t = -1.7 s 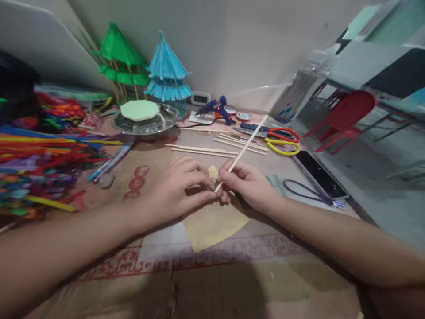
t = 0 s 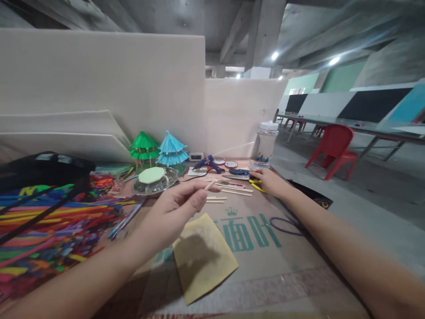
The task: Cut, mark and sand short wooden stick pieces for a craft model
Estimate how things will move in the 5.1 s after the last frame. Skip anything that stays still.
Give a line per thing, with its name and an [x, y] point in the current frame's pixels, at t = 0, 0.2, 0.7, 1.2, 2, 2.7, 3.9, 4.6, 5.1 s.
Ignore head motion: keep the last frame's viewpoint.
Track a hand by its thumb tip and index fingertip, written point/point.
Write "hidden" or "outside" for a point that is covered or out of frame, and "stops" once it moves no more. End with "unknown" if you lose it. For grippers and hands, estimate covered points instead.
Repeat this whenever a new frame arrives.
thin wooden stick: [209, 186] [205, 182] [190, 170] [195, 172] stops
scissors with yellow and red handles: [252, 181] [253, 180] [238, 190] [226, 204] [228, 204] [231, 201] [231, 204] [234, 205] [229, 206]
left hand: [210, 192]/[218, 194] [206, 188]/[212, 185] [186, 177]/[194, 179] [189, 180]/[196, 178] [188, 183]/[196, 176] [186, 179]/[196, 176] [187, 183]/[194, 177] [188, 186]/[189, 190] [186, 182]/[192, 178]
right hand: [254, 182]/[250, 175] [256, 182]/[251, 174] [223, 198]/[223, 186] [220, 220]/[210, 202] [216, 220]/[211, 201] [216, 215]/[215, 196] [211, 226]/[209, 203] [213, 226]/[216, 204] [212, 229]/[210, 203]

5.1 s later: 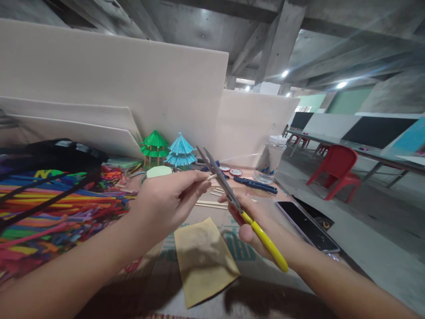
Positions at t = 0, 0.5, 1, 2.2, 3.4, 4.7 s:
thin wooden stick: [211, 178] [211, 178] [212, 179] [210, 180] [210, 181] [209, 193]
scissors with yellow and red handles: [242, 213] [242, 212] [243, 212] [245, 214] [244, 215] [246, 201]
left hand: [206, 184]/[209, 181] [207, 185]/[209, 182] [208, 188]/[208, 182] [201, 183]/[208, 187] [208, 184]/[209, 185] [215, 197]/[215, 208]
right hand: [225, 233]/[220, 208] [229, 238]/[215, 195] [233, 236]/[216, 196] [226, 229]/[221, 210] [237, 236]/[223, 212] [244, 205]/[228, 192]

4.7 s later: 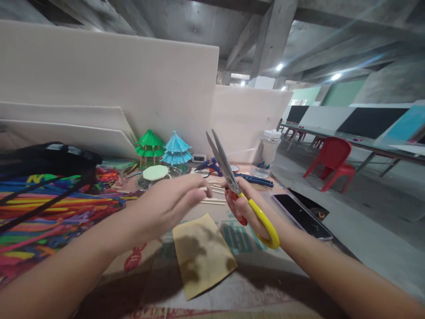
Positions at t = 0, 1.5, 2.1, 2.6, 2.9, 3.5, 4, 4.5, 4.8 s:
thin wooden stick: [203, 189] [202, 203] [206, 202] [176, 199] [185, 243] [204, 177] [190, 191] [197, 173] [204, 179]
scissors with yellow and red handles: [240, 195] hidden hidden [249, 192] [245, 184] hidden [236, 192] [251, 182] [253, 184]
left hand: [208, 192]/[210, 202] [219, 210]/[219, 207] [228, 212]/[228, 225] [201, 209]/[189, 229] [188, 258]/[210, 263] [205, 179]/[209, 181] [204, 175]/[209, 168] [197, 169]/[193, 182] [205, 182]/[204, 188]
right hand: [236, 198]/[223, 187] [239, 214]/[217, 198] [229, 232]/[212, 195] [241, 190]/[230, 173] [236, 180]/[232, 172] [239, 201]/[226, 186] [223, 199]/[224, 193] [248, 187]/[248, 178] [251, 186]/[250, 180]

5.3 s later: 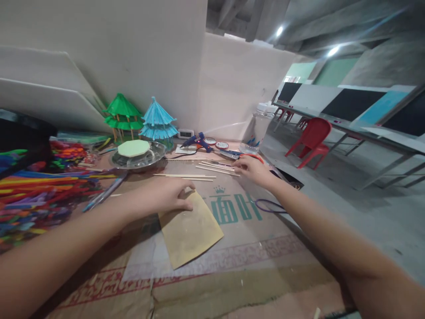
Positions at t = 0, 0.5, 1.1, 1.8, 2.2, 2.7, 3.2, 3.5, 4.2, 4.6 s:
thin wooden stick: [118, 195] [134, 202] [132, 199] [132, 200] [134, 199] [133, 199] [133, 197] [133, 197] [184, 219] [230, 150]
yellow sandpaper sheet: [190, 227] [195, 224] [193, 210] [191, 214] [191, 213] [191, 213] [191, 213] [191, 213] [177, 213] [192, 215]
left hand: [192, 205]/[194, 190] [193, 206]/[192, 192] [190, 196]/[189, 187] [189, 195]/[188, 188] [189, 195]/[188, 189] [189, 195]/[189, 189] [189, 195]/[189, 188] [190, 195]/[188, 188] [167, 152]/[171, 167] [196, 203]/[195, 186]
right hand: [236, 169]/[232, 167] [228, 191]/[230, 196] [245, 281]/[253, 294] [264, 212]/[252, 239] [229, 189]/[224, 175] [268, 231]/[256, 247] [286, 227]/[295, 253] [273, 265]/[275, 273] [177, 220]/[161, 214] [211, 166]/[211, 183]

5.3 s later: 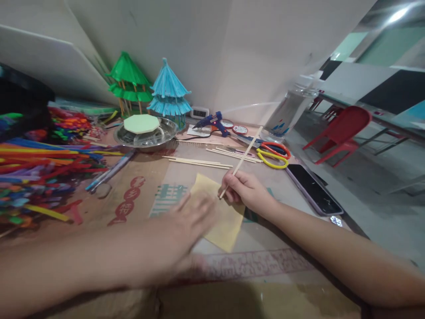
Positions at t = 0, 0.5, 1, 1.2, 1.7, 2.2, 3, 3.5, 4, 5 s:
thin wooden stick: [241, 162] [243, 158] [252, 152] [258, 152] [256, 186] [237, 183] [227, 183] [229, 197] [234, 187] [226, 195]
yellow sandpaper sheet: [218, 214] [231, 219] [218, 202] [219, 202] [209, 199] stops
left hand: [202, 263]/[217, 219] [223, 232]/[220, 238] [202, 199]/[208, 190] [202, 200]/[207, 184] [205, 208]/[212, 198] [206, 214]/[210, 198] stops
right hand: [223, 174]/[224, 190] [224, 168]/[225, 183] [232, 158]/[230, 171] [234, 161]/[232, 175] [215, 205]/[220, 214] [213, 202]/[217, 214] [209, 209]/[212, 219] stops

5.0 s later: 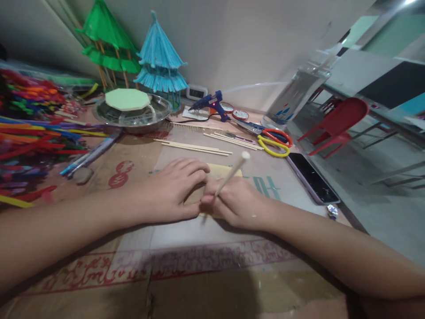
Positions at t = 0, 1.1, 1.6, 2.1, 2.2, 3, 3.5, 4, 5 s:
thin wooden stick: [226, 183] [222, 177] [224, 176] [238, 159] [236, 159] [246, 156] [239, 156] [238, 155] [224, 176]
left hand: [206, 205]/[208, 188] [204, 203]/[207, 187] [205, 206]/[208, 187] [208, 183]/[210, 185] [209, 182]/[211, 185] [207, 183]/[202, 191] [209, 180]/[206, 184] [210, 181]/[208, 184] [205, 199]/[210, 184]
right hand: [208, 198]/[210, 207] [211, 195]/[210, 205] [206, 200]/[208, 212] [228, 160]/[227, 172] [226, 162]/[224, 172] [226, 162]/[227, 170] [226, 161]/[223, 169] [225, 162]/[222, 168] [210, 198]/[209, 206]

